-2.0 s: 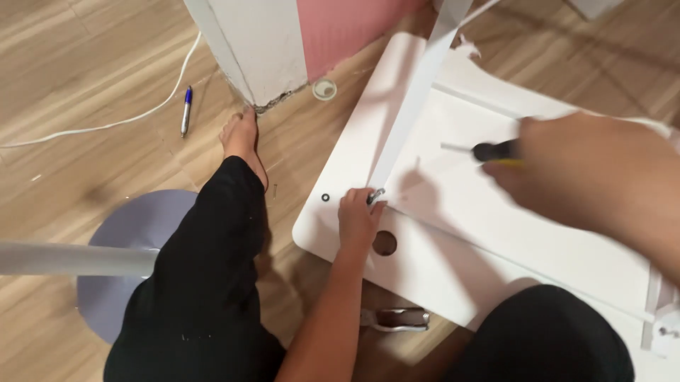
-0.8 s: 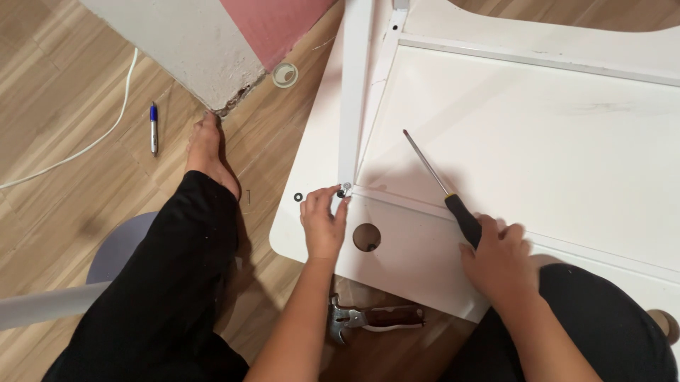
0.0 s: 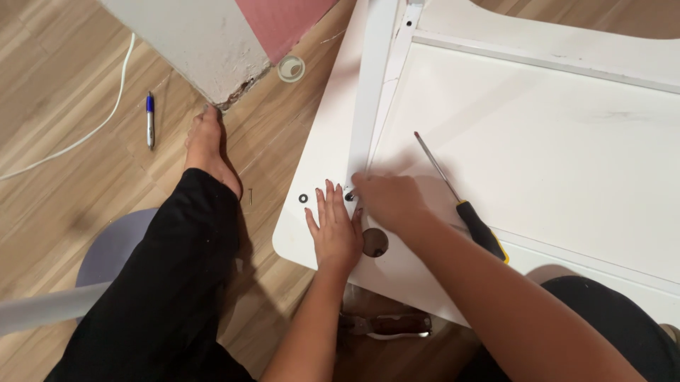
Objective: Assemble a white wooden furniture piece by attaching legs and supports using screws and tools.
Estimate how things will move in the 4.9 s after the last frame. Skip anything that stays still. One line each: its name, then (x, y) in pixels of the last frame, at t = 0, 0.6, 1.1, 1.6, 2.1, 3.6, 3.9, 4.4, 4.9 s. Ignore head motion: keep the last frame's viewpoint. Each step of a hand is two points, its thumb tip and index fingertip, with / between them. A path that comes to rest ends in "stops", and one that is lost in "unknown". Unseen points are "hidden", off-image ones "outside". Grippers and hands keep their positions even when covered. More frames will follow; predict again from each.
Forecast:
left hand: (357, 215)/(336, 188) (354, 224)/(337, 189) (357, 220)/(336, 188) (360, 222)/(333, 188) (360, 212)/(334, 191) (356, 227)/(338, 199) stops
right hand: (364, 199)/(362, 191) (357, 202)/(365, 194) (361, 197)/(372, 204) (370, 206)/(364, 219) (400, 310)/(414, 318) (344, 194)/(358, 196) (344, 195)/(358, 198) (354, 208)/(358, 199) (355, 187)/(369, 204)

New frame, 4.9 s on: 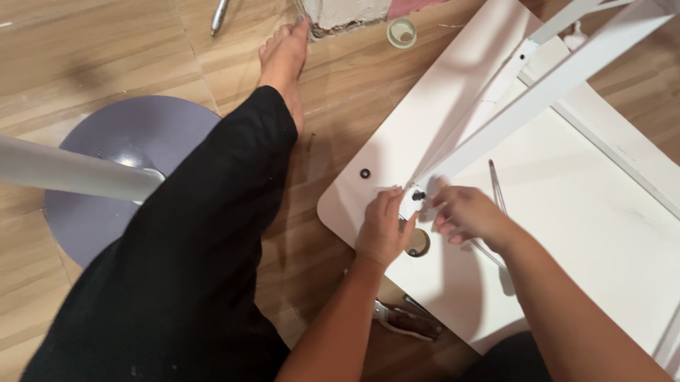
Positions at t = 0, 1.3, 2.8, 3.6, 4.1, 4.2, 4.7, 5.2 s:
multi-tool claw hammer: (399, 318) (399, 318) (396, 307) (462, 220) (534, 218) (589, 222) (492, 228) (478, 236)
white metal leg frame: (537, 100) (525, 85) (523, 86) (557, 75) (550, 85) (545, 85) (534, 87) (534, 90)
left hand: (414, 217)/(404, 190) (418, 175)/(411, 186) (411, 166)/(411, 185) (383, 148)/(410, 186) (379, 151)/(408, 189) (381, 150)/(409, 187) (383, 150)/(405, 188) (402, 181)/(404, 197)
right hand: (436, 185)/(431, 205) (419, 181)/(407, 196) (408, 326)/(410, 285) (459, 244)/(464, 241) (506, 247)/(510, 242) (520, 255)/(514, 255) (485, 250)/(494, 235) (456, 261)/(490, 240)

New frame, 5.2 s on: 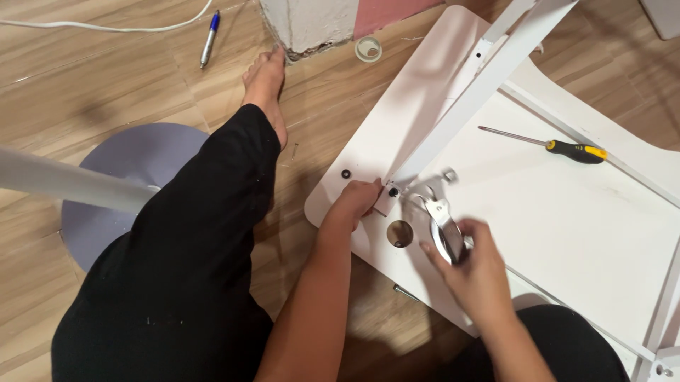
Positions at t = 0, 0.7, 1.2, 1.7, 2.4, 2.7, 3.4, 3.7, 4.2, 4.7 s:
multi-tool claw hammer: (444, 221) (401, 189) (401, 190) (454, 213) (426, 240) (390, 324) stops
white metal leg frame: (478, 90) (473, 91) (479, 90) (453, 93) (451, 94) (445, 97) (425, 93) (425, 96) stops
left hand: (381, 184)/(385, 199) (392, 213)/(373, 192) (392, 216)/(377, 200) (392, 200)/(376, 182) (385, 191)/(373, 185) (391, 183)/(377, 184) (382, 189)/(369, 194) (383, 200)/(374, 192) (391, 191)/(374, 196) (381, 193)/(380, 185)
right hand: (428, 246)/(458, 225) (409, 211)/(409, 173) (414, 224)/(409, 179) (452, 242)/(473, 199) (425, 272)/(435, 242) (406, 347)/(396, 308) (413, 214)/(417, 203) (415, 216)/(416, 202) stops

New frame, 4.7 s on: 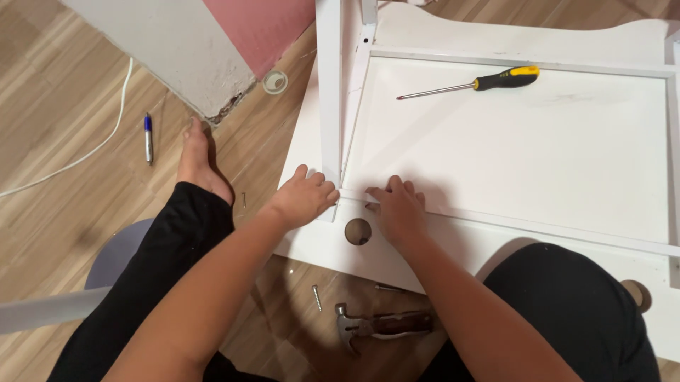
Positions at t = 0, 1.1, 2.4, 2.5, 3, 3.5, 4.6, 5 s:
white metal leg frame: (329, 95) (334, 97) (342, 96) (341, 95) (371, 65) (366, 76) (366, 86) (365, 84)
left hand: (328, 202)/(327, 194) (337, 193)/(322, 197) (325, 193)/(341, 199) (323, 192)/(338, 198) (332, 199)/(345, 195) (337, 201)/(347, 197) (339, 201)/(351, 193) (338, 199)/(350, 192)
right hand: (371, 206)/(369, 194) (374, 206)/(370, 192) (371, 203)/(371, 189) (366, 203)/(366, 184) (353, 208)/(361, 208) (340, 205)/(342, 202) (341, 200)/(353, 196) (355, 197)/(350, 190)

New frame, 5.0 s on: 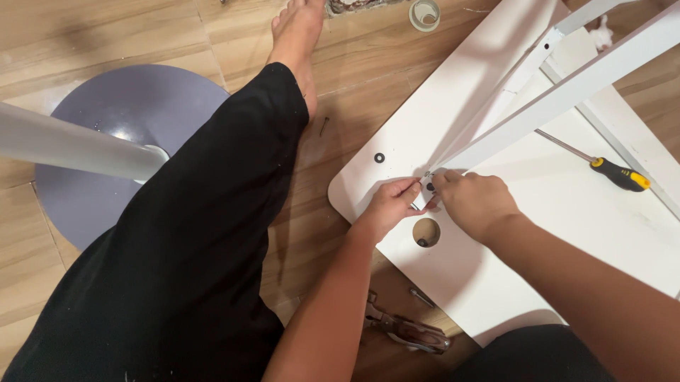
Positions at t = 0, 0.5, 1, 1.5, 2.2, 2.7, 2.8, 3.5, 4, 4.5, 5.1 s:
white metal leg frame: (552, 104) (552, 107) (558, 93) (557, 96) (551, 88) (551, 94) (546, 92) (543, 90) (539, 96) (547, 96) (522, 88)
left hand: (418, 184)/(425, 182) (421, 184)/(431, 183) (417, 184)/(427, 178) (414, 182)/(428, 183) (413, 181)/(423, 178) (414, 182)/(427, 183) (414, 181)/(426, 181) (413, 181)/(425, 181) (409, 180)/(424, 179) (419, 197)/(428, 177) (391, 167)/(398, 157)
right hand: (454, 199)/(450, 189) (437, 206)/(437, 180) (448, 198)/(450, 181) (439, 204)/(443, 190) (438, 202)/(442, 185) (436, 201)/(436, 183) (431, 206)/(436, 194) (440, 193)/(440, 186) (452, 192)/(464, 186) (455, 205)/(462, 197) (447, 202)/(454, 191)

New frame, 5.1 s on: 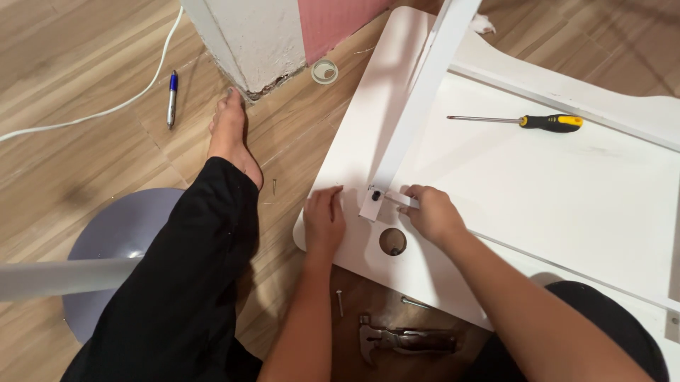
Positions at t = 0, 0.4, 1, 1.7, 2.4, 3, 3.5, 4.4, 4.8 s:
white metal leg frame: (420, 95) (405, 114) (365, 94) (344, 100) (360, 94) (355, 101) (343, 92) (407, 124) (423, 124)
short black bolt: (376, 195) (376, 195) (376, 195) (376, 195) (376, 195) (376, 195) (372, 210) (381, 203) (376, 206)
left hand: (340, 201)/(342, 190) (377, 222)/(362, 196) (363, 227)/(349, 204) (353, 228)/(335, 208) (348, 214)/(343, 208) (356, 221)/(340, 203) (346, 214)/(334, 211) (374, 214)/(358, 210) (385, 217)/(379, 202)
right hand: (402, 213)/(408, 201) (405, 212)/(408, 197) (452, 224)/(447, 212) (465, 210)/(460, 206) (455, 201)/(442, 194) (458, 199)/(444, 195) (451, 209)/(440, 203) (381, 214)/(398, 208) (387, 220)/(399, 217)

